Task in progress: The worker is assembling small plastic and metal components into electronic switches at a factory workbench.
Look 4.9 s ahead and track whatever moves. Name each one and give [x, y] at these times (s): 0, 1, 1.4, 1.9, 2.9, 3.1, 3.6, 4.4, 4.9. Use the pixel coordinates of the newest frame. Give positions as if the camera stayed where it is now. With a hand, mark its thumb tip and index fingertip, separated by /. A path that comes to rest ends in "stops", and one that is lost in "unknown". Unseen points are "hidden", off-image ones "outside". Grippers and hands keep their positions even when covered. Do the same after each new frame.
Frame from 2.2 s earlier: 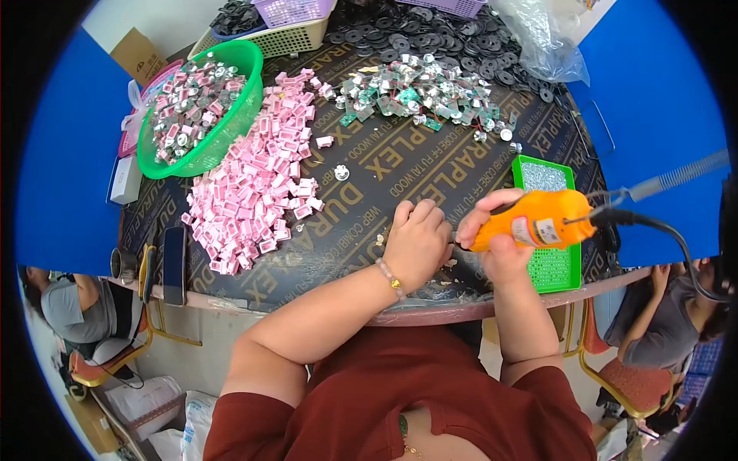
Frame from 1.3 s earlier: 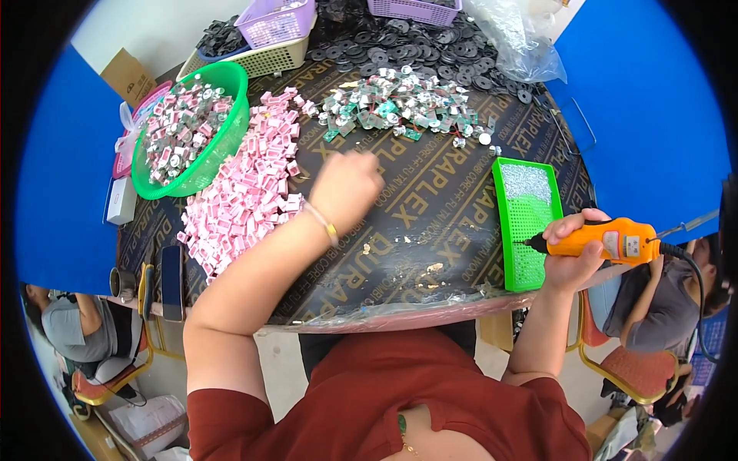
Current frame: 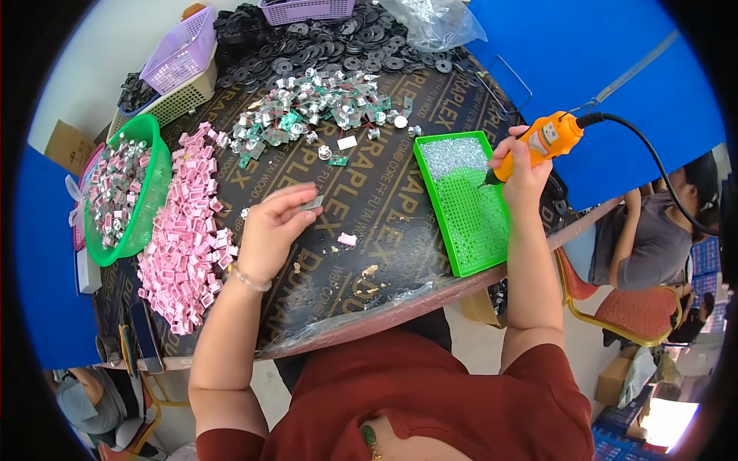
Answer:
orange electric screwdriver: [539, 144] [555, 201] [499, 219] [438, 213] [421, 212] [422, 212] [414, 211] [510, 165] [532, 140]
small circuit board with LED: [311, 204] [355, 246] [350, 249] [347, 252] [350, 252] stops
left hand: [311, 215]/[315, 196] [348, 257]/[348, 252] [344, 260]/[346, 253] [341, 262]/[345, 254] [348, 261]/[349, 247] [349, 261]/[350, 246] [349, 260]/[344, 246] [353, 259]/[350, 244] [353, 258]/[350, 238]
right hand: [514, 139]/[514, 131] [542, 201]/[533, 164] [480, 242]/[461, 186] [401, 243]/[392, 189] [385, 238]/[377, 191] [383, 237]/[378, 188] [359, 237]/[364, 196] [475, 169]/[466, 139] [508, 133]/[508, 129]

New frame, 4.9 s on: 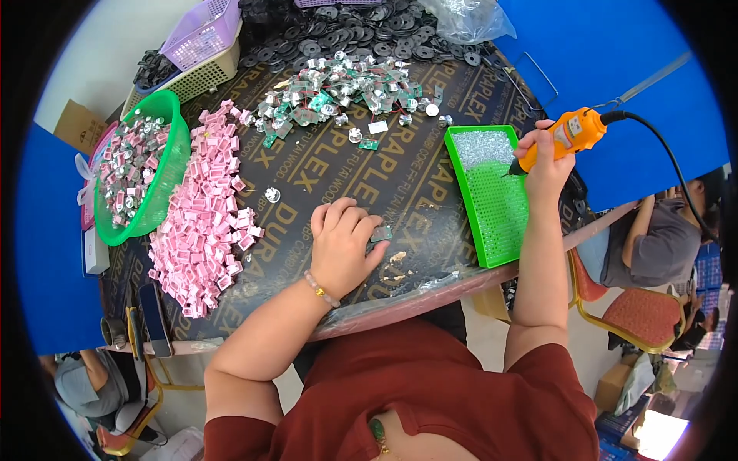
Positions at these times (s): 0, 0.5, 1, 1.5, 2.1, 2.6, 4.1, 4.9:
orange electric screwdriver: [562, 138] [573, 182] [456, 201] [447, 207] [455, 203] [442, 208] [452, 176] [479, 174]
right hand: [540, 130]/[540, 125] [564, 186]/[541, 146] [410, 233]/[405, 184] [397, 234]/[396, 195] [420, 229]/[407, 188] [395, 230]/[395, 193] [423, 199]/[408, 167] [461, 200]/[432, 155]

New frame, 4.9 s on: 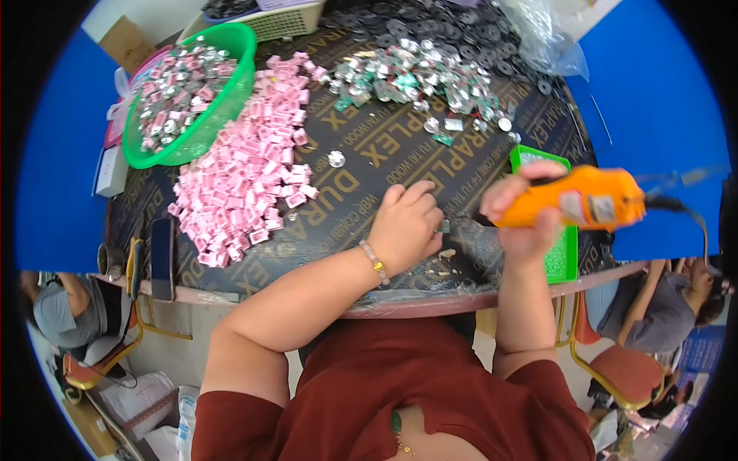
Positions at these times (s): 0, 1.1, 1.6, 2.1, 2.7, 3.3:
orange electric screwdriver: [568, 202] [610, 272] [630, 224] [624, 206] [641, 250] [601, 242]
pink plastic housing: hidden hidden [452, 218] [448, 224] [443, 231] [443, 231]
small green circuit board with LED: [443, 138] [443, 138] [443, 138] [443, 138] [443, 144] [447, 214]
left hand: [436, 233]/[439, 222] [316, 166]/[326, 162] [431, 248]/[432, 240] [445, 235]/[456, 223] [437, 148]/[449, 137] [447, 210]/[446, 200]
right hand: [555, 219]/[528, 171] [607, 282]/[600, 238] [616, 213]/[616, 202] [611, 193]/[610, 187] [636, 243]/[633, 218] [597, 257]/[579, 205]

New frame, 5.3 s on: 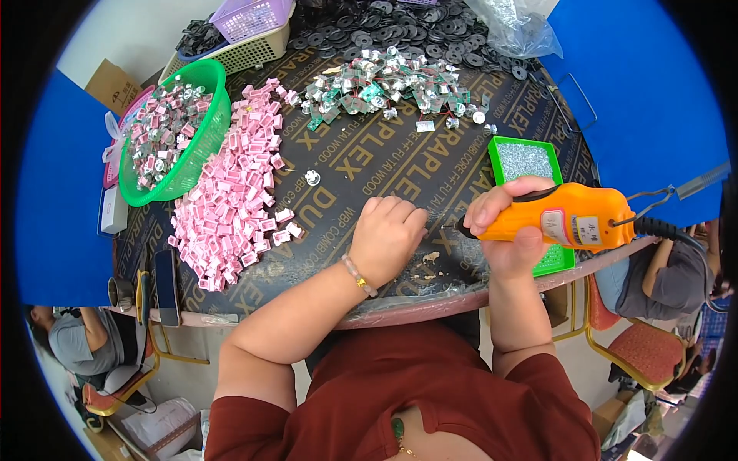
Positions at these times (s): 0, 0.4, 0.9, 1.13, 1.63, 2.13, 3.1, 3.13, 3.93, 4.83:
orange electric screwdriver: [551, 218] [550, 214] [548, 212] [542, 212] [542, 210] [547, 210] hidden hidden [484, 166] [583, 167]
left hand: [421, 235]/[425, 217] [412, 236]/[417, 223] [415, 216]/[416, 214] [414, 209]/[418, 204] [410, 223]/[410, 208] [408, 226]/[412, 216] [411, 226]/[411, 213] [411, 227]/[411, 213] [410, 227]/[407, 215] [421, 239]/[423, 218]
right hand: [538, 238]/[513, 182] [535, 233]/[513, 180] [530, 227]/[512, 176] stops

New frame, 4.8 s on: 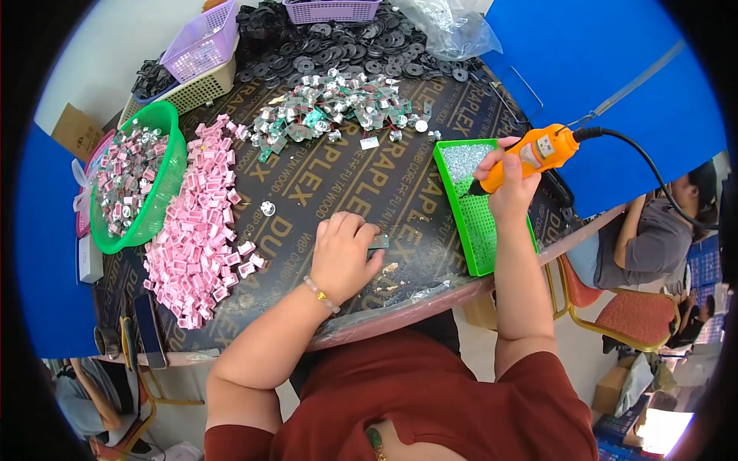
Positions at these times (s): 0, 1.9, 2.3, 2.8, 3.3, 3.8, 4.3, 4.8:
orange electric screwdriver: [528, 157] [438, 213] [476, 218] [514, 230] [558, 164] [552, 154] [571, 168] [576, 222]
left hand: [378, 254]/[377, 234] [385, 250]/[379, 244] [349, 229]/[340, 226] [249, 237]/[246, 233] [331, 244]/[345, 227] [364, 270]/[371, 259] [345, 236]/[350, 227] [267, 150]/[260, 139]
right hand: [504, 153]/[502, 144] [387, 239]/[393, 208] [465, 243]/[431, 192] [515, 249]/[486, 199] [535, 162]/[533, 146] [534, 145]/[531, 140] [556, 158]/[553, 148] [569, 225]/[557, 185]

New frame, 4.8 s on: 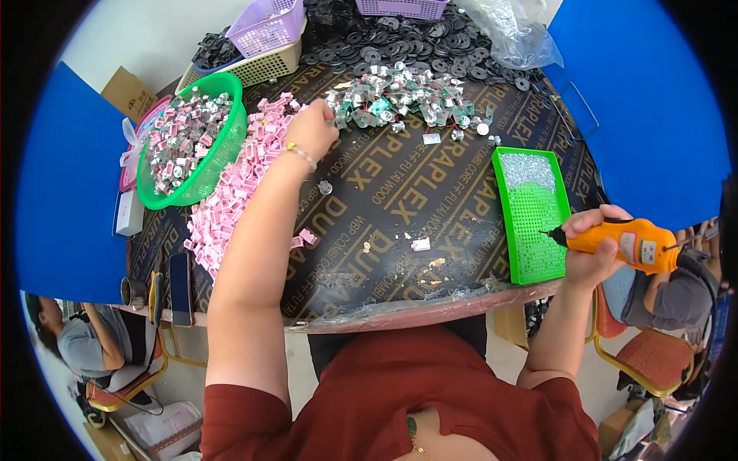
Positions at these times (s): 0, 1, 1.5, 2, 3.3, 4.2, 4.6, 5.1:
orange electric screwdriver: [619, 242] [555, 226] [551, 230] [551, 229] [545, 229] [500, 199] [491, 197] [480, 187]
small circuit board with LED: [331, 116] [402, 210] [422, 241] [413, 246] [411, 239] stops
left hand: [331, 131]/[324, 120] [395, 221]/[399, 204] [418, 253]/[418, 241] [415, 252]/[417, 241] [410, 246]/[411, 230] stops
right hand: [613, 244]/[606, 204] [545, 243]/[530, 195] [538, 242]/[522, 198] [535, 241]/[520, 199] [528, 243]/[515, 197] [471, 217]/[457, 178] [457, 214]/[449, 183] [444, 211]/[432, 181]

